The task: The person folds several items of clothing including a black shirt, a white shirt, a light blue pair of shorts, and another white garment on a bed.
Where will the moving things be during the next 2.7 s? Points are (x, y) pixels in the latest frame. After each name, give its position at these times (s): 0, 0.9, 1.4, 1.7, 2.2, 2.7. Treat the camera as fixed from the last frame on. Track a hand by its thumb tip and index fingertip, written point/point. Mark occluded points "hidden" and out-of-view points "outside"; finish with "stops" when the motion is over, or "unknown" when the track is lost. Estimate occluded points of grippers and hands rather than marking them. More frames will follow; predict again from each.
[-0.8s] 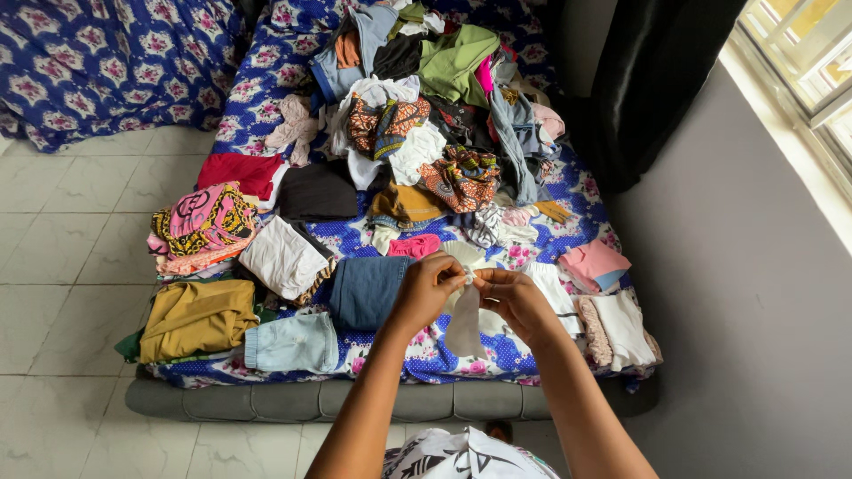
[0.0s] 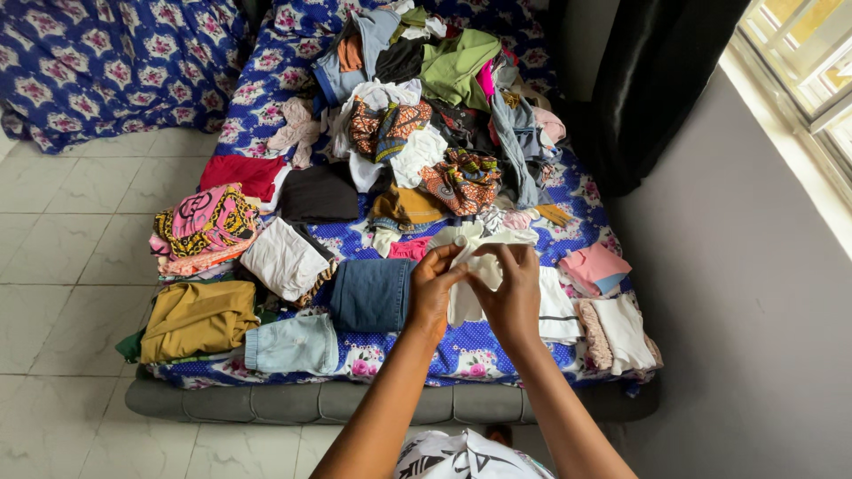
small white garment: (482, 259) (463, 317) (468, 318) (466, 325) (466, 321) (466, 312)
left hand: (467, 264)/(461, 247) (443, 277)/(442, 266) (463, 288)/(460, 275) (460, 283)/(461, 275) (461, 286)/(458, 275) (473, 288)/(468, 271)
right hand: (468, 276)/(482, 254) (479, 293)/(484, 286) (472, 292)/(476, 286) (474, 288)/(477, 284) stops

